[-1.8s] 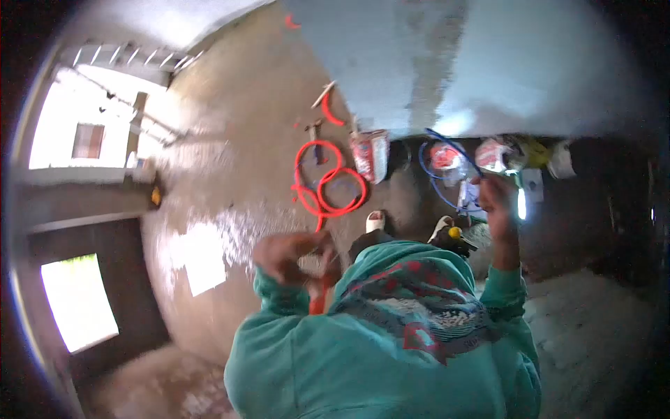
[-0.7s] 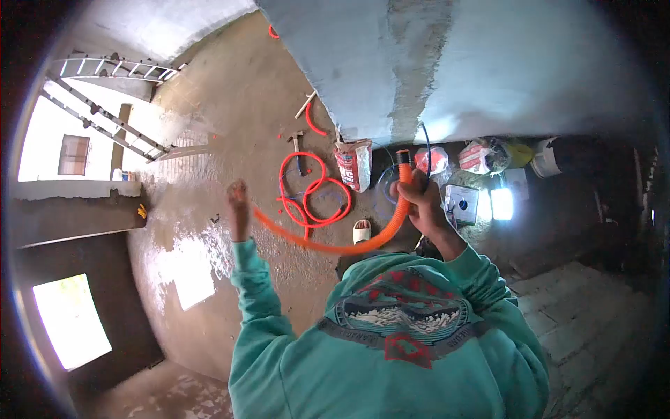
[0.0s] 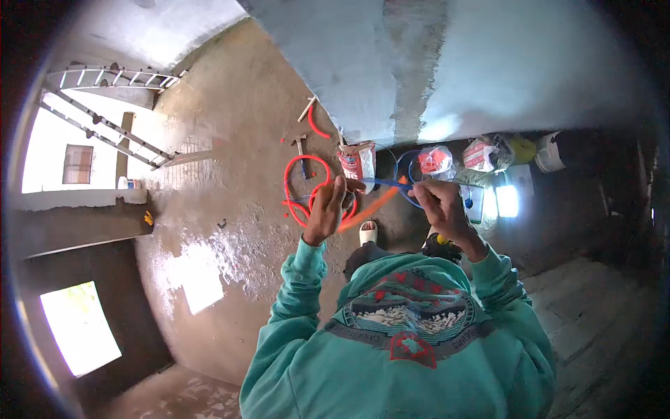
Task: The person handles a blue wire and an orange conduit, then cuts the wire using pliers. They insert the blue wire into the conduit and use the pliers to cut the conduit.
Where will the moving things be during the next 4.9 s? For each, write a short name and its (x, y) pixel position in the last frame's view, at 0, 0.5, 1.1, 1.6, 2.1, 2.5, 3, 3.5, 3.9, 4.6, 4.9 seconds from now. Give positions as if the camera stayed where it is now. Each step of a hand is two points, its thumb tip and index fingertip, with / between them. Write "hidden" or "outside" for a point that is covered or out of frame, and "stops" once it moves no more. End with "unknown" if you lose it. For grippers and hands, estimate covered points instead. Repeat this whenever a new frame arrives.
short orange conduit piece: (361, 216) (367, 222) (360, 237) (344, 238) (329, 240) (318, 241) (368, 241) (379, 222) (371, 212) (374, 221) (369, 206)
blue wire: (389, 183) (394, 194) (387, 204) (387, 208) (387, 213) (382, 211) (377, 208) (381, 195) (385, 184) (377, 192) (373, 195)
left hand: (341, 177)/(356, 186) (366, 192)/(363, 198) (369, 203)/(367, 205) (377, 211)/(375, 208) (367, 210)/(367, 211) (375, 213)/(364, 221) (358, 204)/(356, 213) (363, 196)/(359, 206) (355, 200)/(345, 208) (365, 204)/(358, 209) (355, 199)/(347, 208)
right hand: (419, 185)/(417, 189) (414, 205)/(413, 193) (407, 206)/(407, 201) (395, 212)/(392, 205) (384, 218)/(384, 206) (392, 218)/(391, 213) (398, 208)/(400, 202) (387, 207)/(387, 196) (413, 175)/(408, 165) (377, 205)/(380, 199) (392, 192)/(390, 189)

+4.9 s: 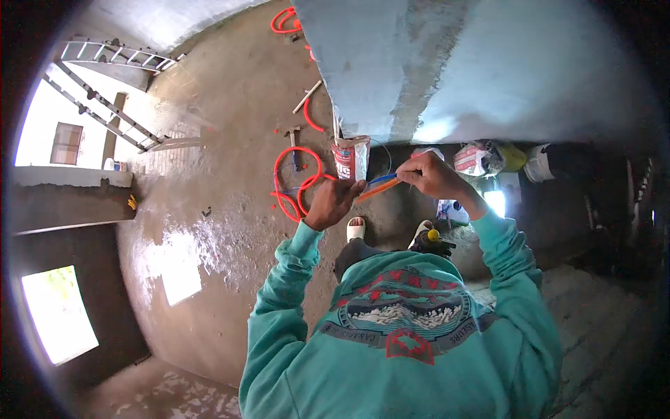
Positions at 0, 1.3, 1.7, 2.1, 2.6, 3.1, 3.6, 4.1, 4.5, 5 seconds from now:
short orange conduit piece: (375, 191) hidden (378, 226) (408, 240) (403, 223) (424, 189) (425, 181) (433, 190) (436, 192) (422, 190)
blue wire: (381, 179) (413, 200) (430, 220) (426, 192) (417, 184) (429, 185) (432, 181) (441, 191) (444, 193) (421, 189)
red and black pliers: hidden hidden hidden (443, 215) (443, 215) (443, 215) (440, 213) (447, 198) (451, 198) (462, 200)
left hand: (362, 182)/(352, 192) (407, 201)/(403, 203) (408, 212)/(412, 213) (416, 193)/(410, 202) (401, 187)/(396, 197) (423, 195)/(420, 202) (428, 191)/(426, 197) (436, 198)/(434, 205) (439, 200)/(437, 206) (421, 188)/(420, 195)
right hand: (401, 176)/(399, 175) (423, 201)/(421, 197) (431, 207)/(431, 202) (475, 249)/(476, 242) (461, 241)/(461, 244) (435, 213)/(451, 216) (435, 219)/(433, 216) (438, 213)/(430, 205) (439, 216)/(432, 208) (450, 201)/(458, 205)

